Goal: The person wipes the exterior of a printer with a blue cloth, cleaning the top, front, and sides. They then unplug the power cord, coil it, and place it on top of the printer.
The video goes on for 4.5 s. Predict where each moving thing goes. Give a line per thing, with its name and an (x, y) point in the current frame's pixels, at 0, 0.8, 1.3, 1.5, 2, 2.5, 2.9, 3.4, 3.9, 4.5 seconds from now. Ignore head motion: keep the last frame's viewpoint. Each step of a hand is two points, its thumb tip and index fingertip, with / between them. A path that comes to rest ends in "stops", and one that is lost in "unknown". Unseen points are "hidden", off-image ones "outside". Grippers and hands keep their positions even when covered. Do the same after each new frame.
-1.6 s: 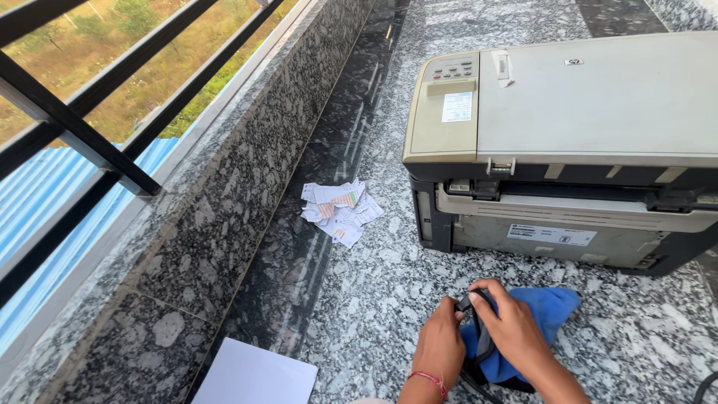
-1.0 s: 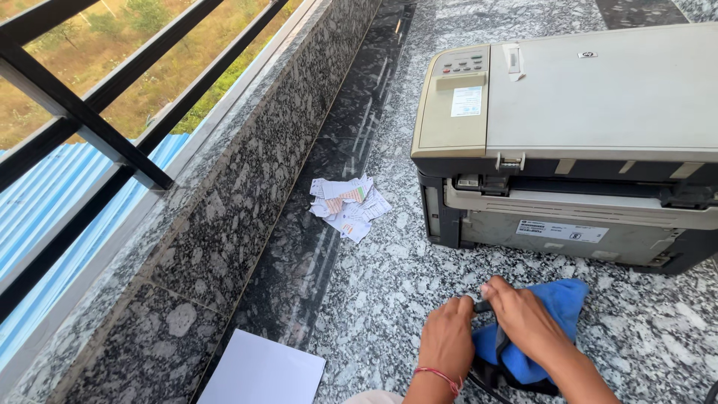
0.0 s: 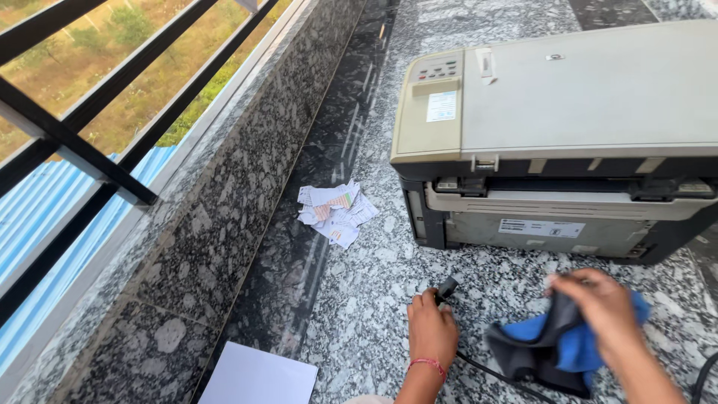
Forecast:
blue and grey cloth: (558, 342) (696, 329) (695, 317) (699, 314) (697, 316) (695, 319) (686, 316) (687, 325) (660, 323) (670, 325)
left hand: (443, 309)/(434, 291) (634, 266)/(649, 240) (634, 248)/(656, 217) (635, 249)/(658, 216) (614, 270)/(641, 238) (590, 300)/(598, 269) (581, 308)/(586, 272) (580, 315)/(588, 277) (572, 311)/(583, 279) (574, 311)/(587, 281)
right hand: (556, 280)/(560, 282) (645, 284)/(637, 264) (637, 268)/(644, 249) (633, 265)/(643, 249) (634, 265)/(638, 253) (632, 271)/(632, 253) (626, 275)/(623, 258) (631, 269)/(662, 258) (597, 268)/(614, 262) (610, 272)/(621, 256)

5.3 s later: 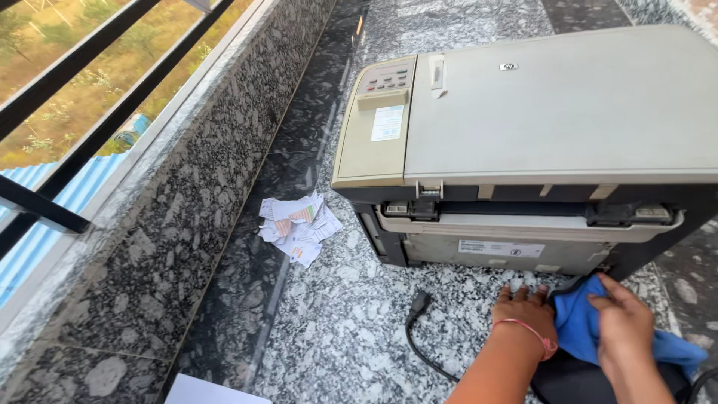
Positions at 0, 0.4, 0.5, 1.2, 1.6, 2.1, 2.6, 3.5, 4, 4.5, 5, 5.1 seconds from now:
blue and grey cloth: (586, 334) (587, 344) (600, 338) (532, 323) (398, 290) (307, 305) stops
black power cord: (409, 324) (409, 324) (409, 324) (409, 324) (409, 324) (409, 324) (426, 309) (618, 301) (603, 292) stops
left hand: (540, 334)/(546, 301) (543, 334)/(553, 296) (540, 334)/(553, 295) (516, 291)/(507, 275) (382, 263)/(373, 244) (319, 307)/(277, 273) (396, 322)/(386, 273) (541, 321)/(558, 284) (575, 320)/(591, 296) (584, 300)/(603, 278) (573, 293)/(612, 255) (573, 295)/(612, 256)
right hand: (591, 298)/(596, 275) (606, 303)/(597, 285) (618, 293)/(633, 285) (546, 270)/(547, 275) (396, 240)/(404, 224) (366, 285)/(368, 272) (410, 322)/(439, 300) (601, 308)/(632, 302) (600, 308)/(619, 290) (598, 304)/(616, 288) (602, 303)/(603, 297) (605, 300)/(600, 294)

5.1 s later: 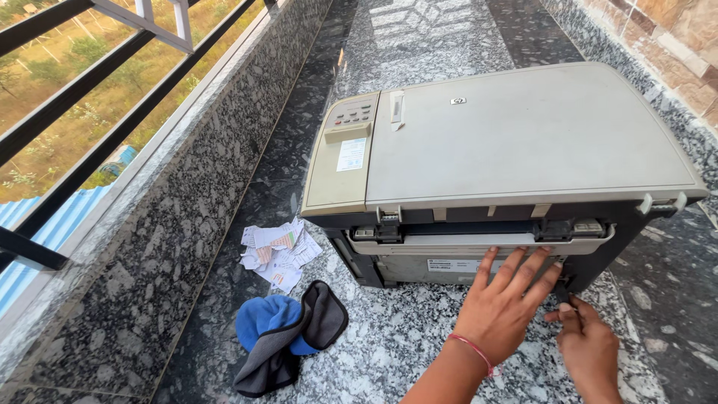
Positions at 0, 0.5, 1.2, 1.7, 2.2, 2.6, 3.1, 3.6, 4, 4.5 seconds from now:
blue and grey cloth: (287, 333) (287, 333) (287, 333) (287, 333) (287, 333) (287, 333) (287, 333) (287, 333) (293, 330) (335, 327)
black power cord: (565, 299) (567, 303) (569, 316) (565, 320) (567, 318) (564, 308) (561, 321) (516, 373) stops
left hand: (526, 303)/(555, 265) (516, 308)/(546, 266) (509, 309)/(539, 271) (527, 296)/(551, 262) (510, 277)/(547, 234) (511, 281)/(545, 232) (509, 286)/(544, 234) (403, 332)/(428, 306) (315, 347)/(272, 301) (329, 336)/(319, 313)
right hand: (565, 308)/(563, 302) (569, 295)/(560, 296) (567, 287)/(574, 290) (553, 295)/(608, 277) (551, 298)/(571, 320) (555, 297)/(564, 323) (559, 298)/(571, 317) (442, 310)/(459, 294) (360, 343)/(377, 301) (344, 360)/(365, 294)

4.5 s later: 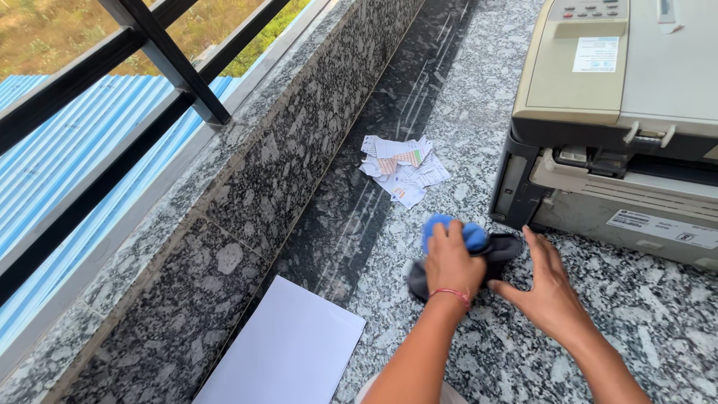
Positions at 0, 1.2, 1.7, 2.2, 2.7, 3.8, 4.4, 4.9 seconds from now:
blue and grey cloth: (466, 252) outside outside outside outside outside outside outside
left hand: (472, 257)/(463, 232) (699, 65)/(671, 19) (700, 83)/(652, 38) outside/(660, 37) outside/(660, 40) (702, 168)/(712, 68) outside outside
right hand: (491, 285)/(530, 225) (710, 106)/outside outside outside outside (707, 249)/outside outside outside

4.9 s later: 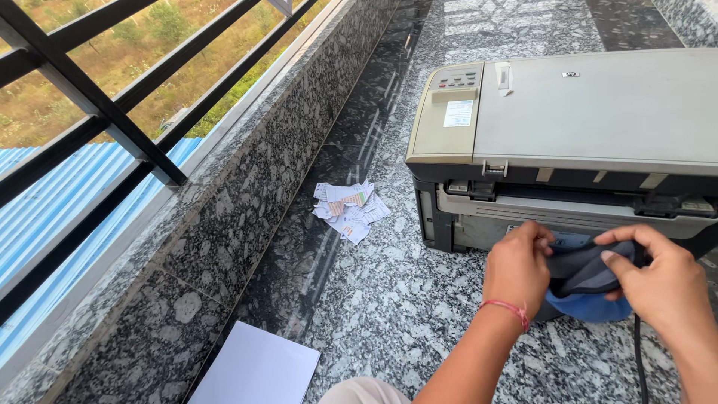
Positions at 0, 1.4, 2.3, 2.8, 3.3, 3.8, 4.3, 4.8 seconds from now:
blue and grey cloth: (586, 278) (606, 290) (613, 288) (617, 287) (627, 283) (637, 292) (631, 288) (623, 296)
left hand: (544, 246)/(551, 241) (644, 238)/(631, 228) (634, 226)/(626, 222) (643, 223)/(621, 225) (653, 228)/(646, 212) (646, 235)/(626, 206) (643, 232)/(638, 219) (643, 227)/(631, 220)
right hand: (601, 259)/(601, 242) (659, 247)/(650, 237) (668, 243)/(656, 235) (690, 239)/(692, 239) (667, 241)/(668, 231) (675, 241)/(676, 244) (661, 249)/(653, 238) (642, 249)/(661, 243)

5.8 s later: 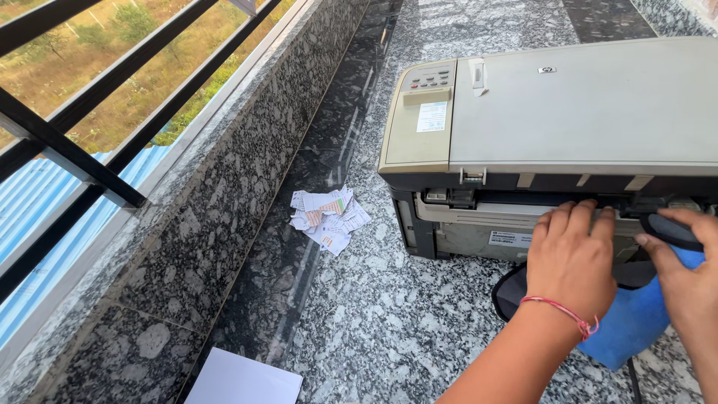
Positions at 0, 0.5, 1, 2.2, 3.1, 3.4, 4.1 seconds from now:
blue and grey cloth: (628, 301) (626, 298) (619, 298) (611, 301) stops
right hand: (648, 240)/(665, 228) (653, 231)/(656, 232) (640, 232)/(648, 234) (647, 242)/(643, 233) (645, 238)/(647, 231) (634, 234)/(638, 231) (641, 238)/(639, 230)

